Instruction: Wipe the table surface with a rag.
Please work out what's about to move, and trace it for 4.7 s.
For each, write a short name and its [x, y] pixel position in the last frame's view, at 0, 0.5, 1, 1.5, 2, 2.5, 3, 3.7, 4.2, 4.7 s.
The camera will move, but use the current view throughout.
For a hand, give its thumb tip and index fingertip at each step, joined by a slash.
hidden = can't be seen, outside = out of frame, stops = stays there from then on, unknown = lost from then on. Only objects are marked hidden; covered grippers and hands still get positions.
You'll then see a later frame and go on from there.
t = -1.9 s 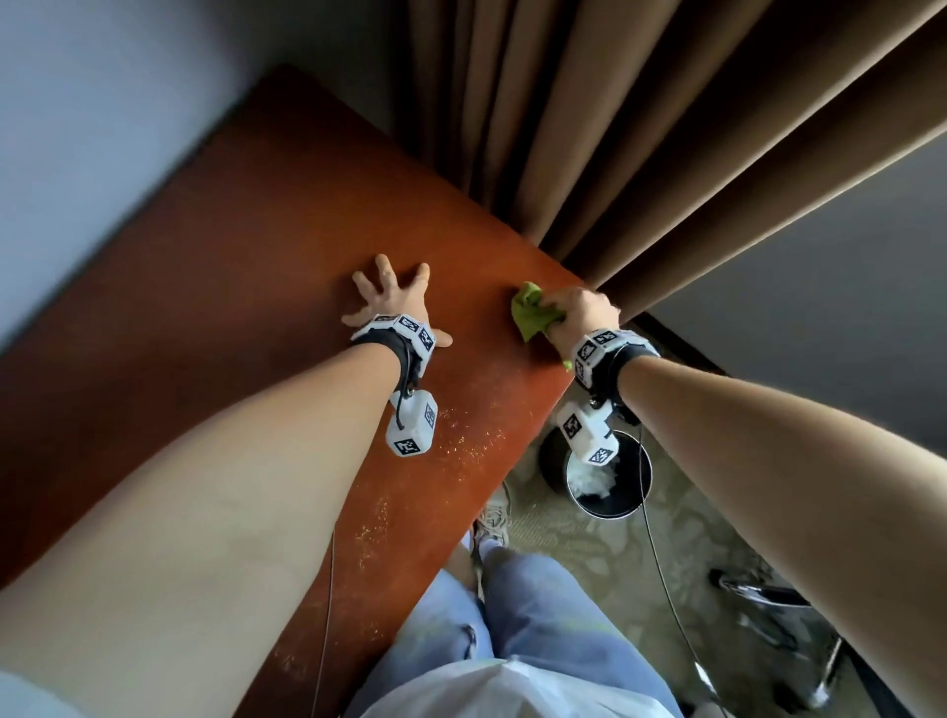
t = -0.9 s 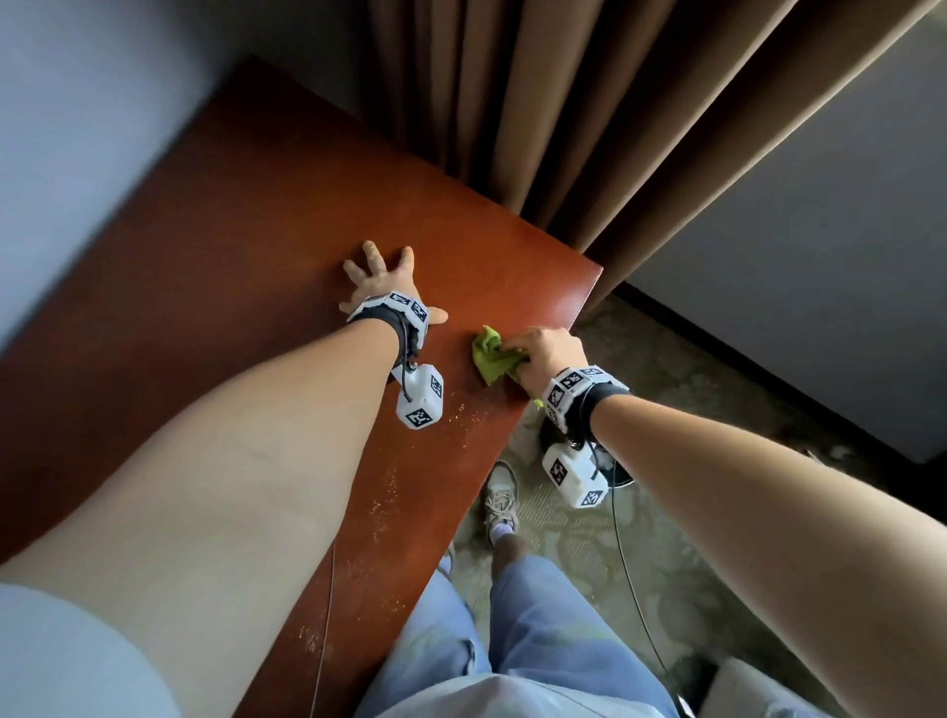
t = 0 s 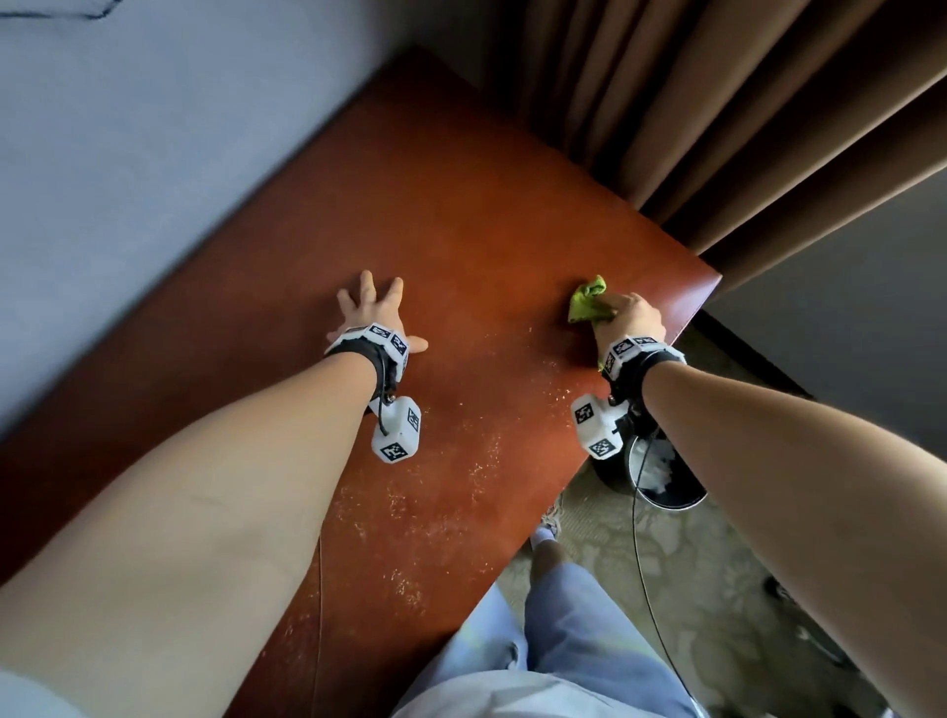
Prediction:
green rag: [589, 302] [560, 303] [473, 373] [471, 294] [498, 343] [512, 303] [585, 317] [541, 370] [581, 383] [550, 379]
left hand: [422, 345]/[397, 283] [428, 360]/[397, 284] [431, 362]/[399, 285] [419, 373]/[395, 289] [445, 359]/[421, 292] [477, 372]/[444, 294] [491, 385]/[460, 297] [488, 388]/[464, 301] stops
right hand: [607, 322]/[594, 294] [579, 317]/[565, 295] [506, 364]/[470, 353] [504, 300]/[473, 280] [526, 347]/[498, 333] [546, 309]/[517, 289] [603, 327]/[586, 307] [566, 379]/[541, 359] [612, 398]/[583, 367] [572, 394]/[553, 368]

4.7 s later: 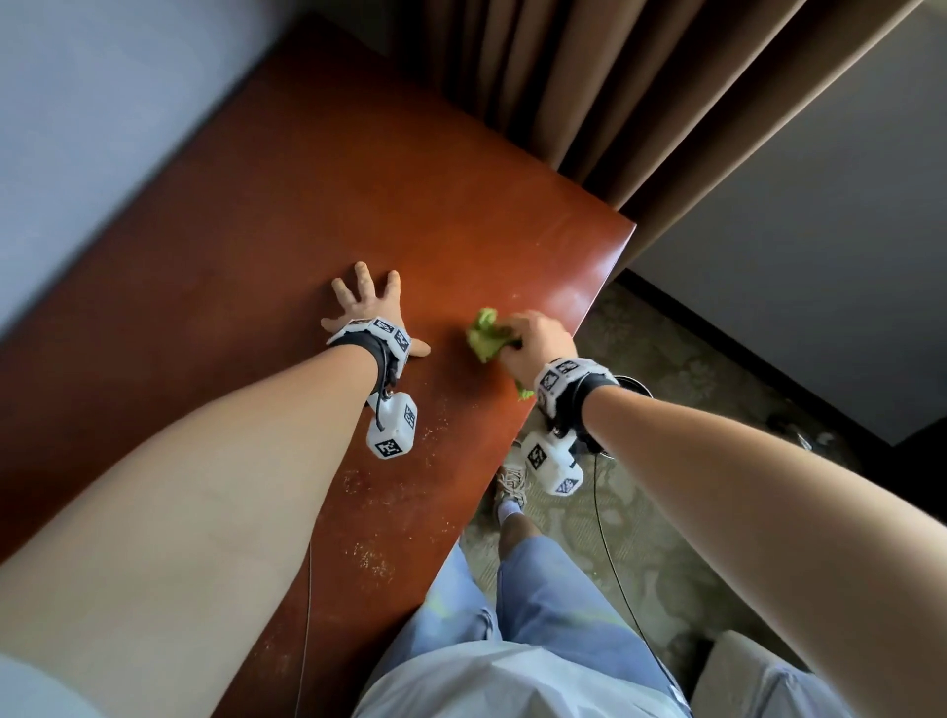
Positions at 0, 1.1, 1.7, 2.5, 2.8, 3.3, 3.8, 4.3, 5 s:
green rag: [488, 336] [394, 344] [341, 333] [260, 366] [276, 481] [238, 422] [217, 509] [197, 473] [195, 566]
left hand: [429, 354]/[393, 275] [305, 415]/[255, 377] [228, 466]/[169, 433] [229, 466]/[163, 428] [230, 466]/[163, 430] [162, 526]/[96, 494] [180, 560]/[93, 519] [181, 558]/[92, 518] [141, 639]/[72, 622]
right hand: [511, 347]/[490, 325] [420, 348]/[394, 337] [377, 341]/[345, 321] [293, 367]/[260, 352] [294, 454]/[262, 466] [267, 418]/[235, 411] [227, 483]/[198, 495] [219, 461]/[191, 458] [205, 543]/[192, 556]

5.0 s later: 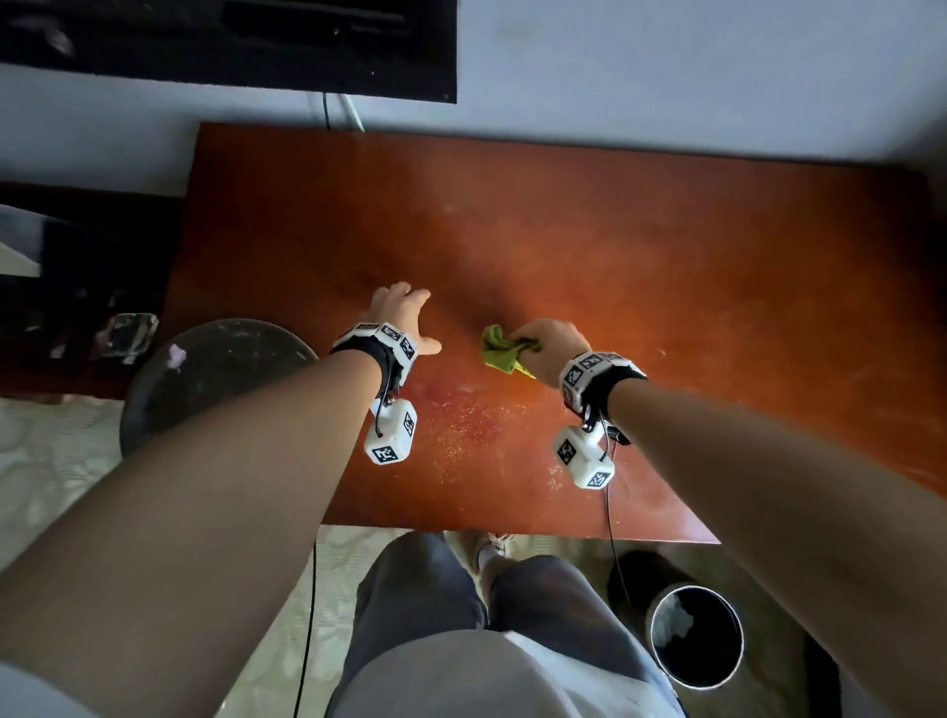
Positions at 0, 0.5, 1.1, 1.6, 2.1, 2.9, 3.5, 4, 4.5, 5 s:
green rag: [503, 349] [473, 311] [461, 430] [407, 389] [409, 411] [442, 500] [433, 519] [484, 408] [410, 421] [517, 465]
left hand: [438, 344]/[424, 295] [366, 452]/[355, 364] [375, 473]/[347, 375] [369, 504]/[347, 392] [359, 512]/[327, 404] [365, 517]/[336, 407] [367, 530]/[367, 421] [419, 504]/[398, 398] [426, 511]/[370, 415] [448, 505]/[402, 402]
right hand: [528, 348]/[505, 343] [501, 315]/[479, 301] [477, 412]/[453, 415] [423, 377]/[399, 374] [419, 408]/[408, 401] [455, 475]/[424, 492] [432, 504]/[414, 513] [506, 408]/[482, 396] [434, 398]/[403, 406] [531, 439]/[496, 456]

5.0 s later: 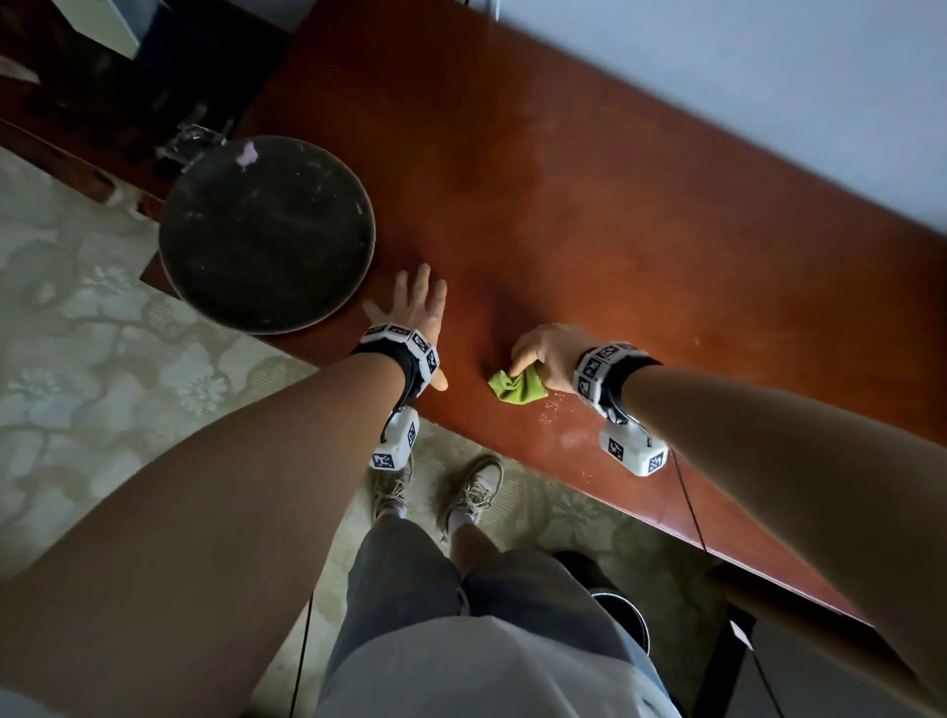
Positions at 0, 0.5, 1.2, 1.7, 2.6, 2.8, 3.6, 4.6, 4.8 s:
green rag: [518, 385] [572, 288] [644, 326] [725, 334] [732, 390] [739, 394] [778, 421] [725, 471] [705, 471]
left hand: [440, 394]/[435, 284] [457, 399]/[466, 291] [515, 365]/[531, 275] [539, 356]/[565, 273] [598, 348]/[611, 284] [593, 352]/[611, 288] [599, 366]/[612, 293] [528, 384]/[566, 323] [494, 401]/[542, 329]
right hand: [541, 367]/[503, 369] [601, 292]/[575, 276] [656, 348]/[648, 320] [736, 364]/[731, 331] [740, 418]/[737, 384] [748, 428]/[745, 389] [786, 454]/[782, 414] [730, 505]/[732, 468] [707, 504]/[713, 472]

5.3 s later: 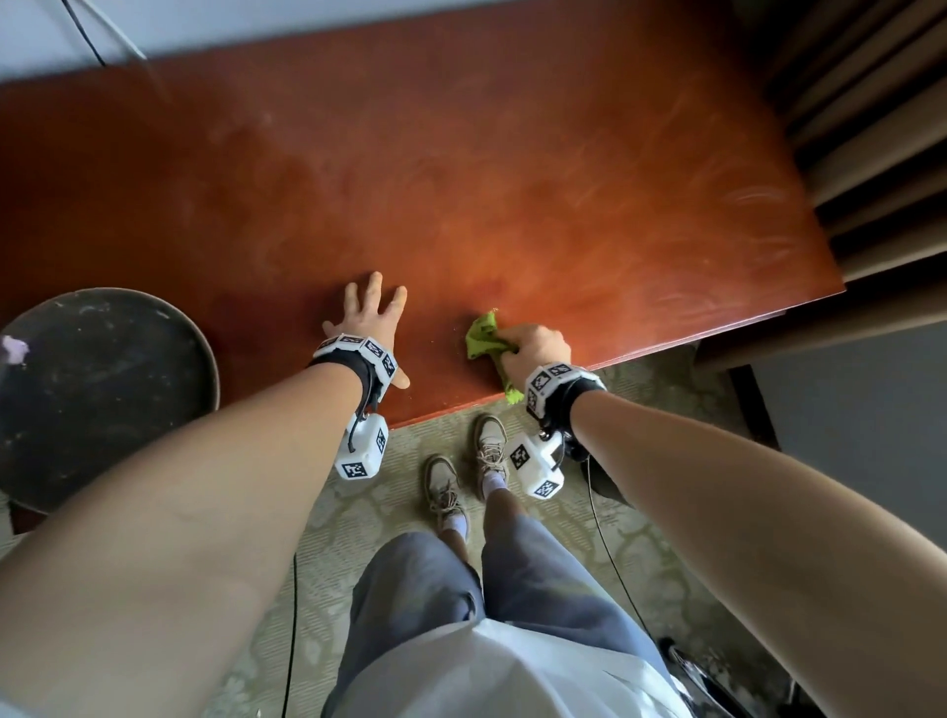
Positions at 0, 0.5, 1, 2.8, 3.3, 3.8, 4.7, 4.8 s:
green rag: [485, 339] [517, 283] [452, 322] [103, 367] [81, 381] [224, 323] [557, 349] [554, 347]
round dark metal tray: [101, 397] [101, 397] [101, 397] [132, 392] [159, 386] [164, 354] [442, 469] [450, 479]
left hand: [403, 391]/[399, 294] [403, 391]/[399, 293] [398, 410]/[379, 314] [39, 482]/outside [39, 482]/[38, 481] outside [346, 478]/[347, 478] [356, 480]/[352, 472]
right hand: [509, 352]/[491, 331] [539, 300]/[521, 273] [481, 328]/[453, 313] [117, 364]/[112, 363] [94, 377]/[84, 381] [224, 325]/[225, 323] [570, 356]/[559, 343] [567, 356]/[554, 341]

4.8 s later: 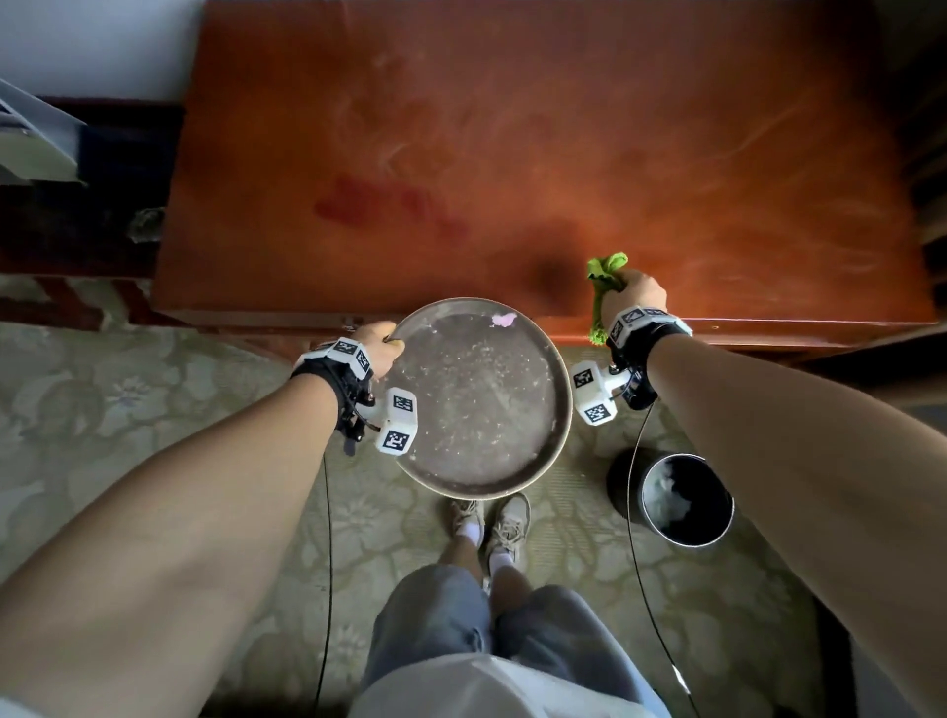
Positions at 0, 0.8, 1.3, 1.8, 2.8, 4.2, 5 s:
green rag: [604, 278] [501, 275] [425, 323] [410, 288] [219, 160] [224, 31] outside
round dark metal tray: [476, 397] [463, 416] [446, 418] [418, 371] [263, 245] [312, 255] [312, 255]
left hand: [400, 340]/[398, 339] [392, 355]/[387, 348] [383, 352]/[382, 346] [314, 329]/[316, 331] [110, 212]/[128, 221] outside/[186, 7] outside
right hand: [614, 287]/[606, 275] [521, 289]/[505, 264] [446, 319]/[423, 315] [414, 284]/[405, 282] [218, 137]/[221, 141] outside outside

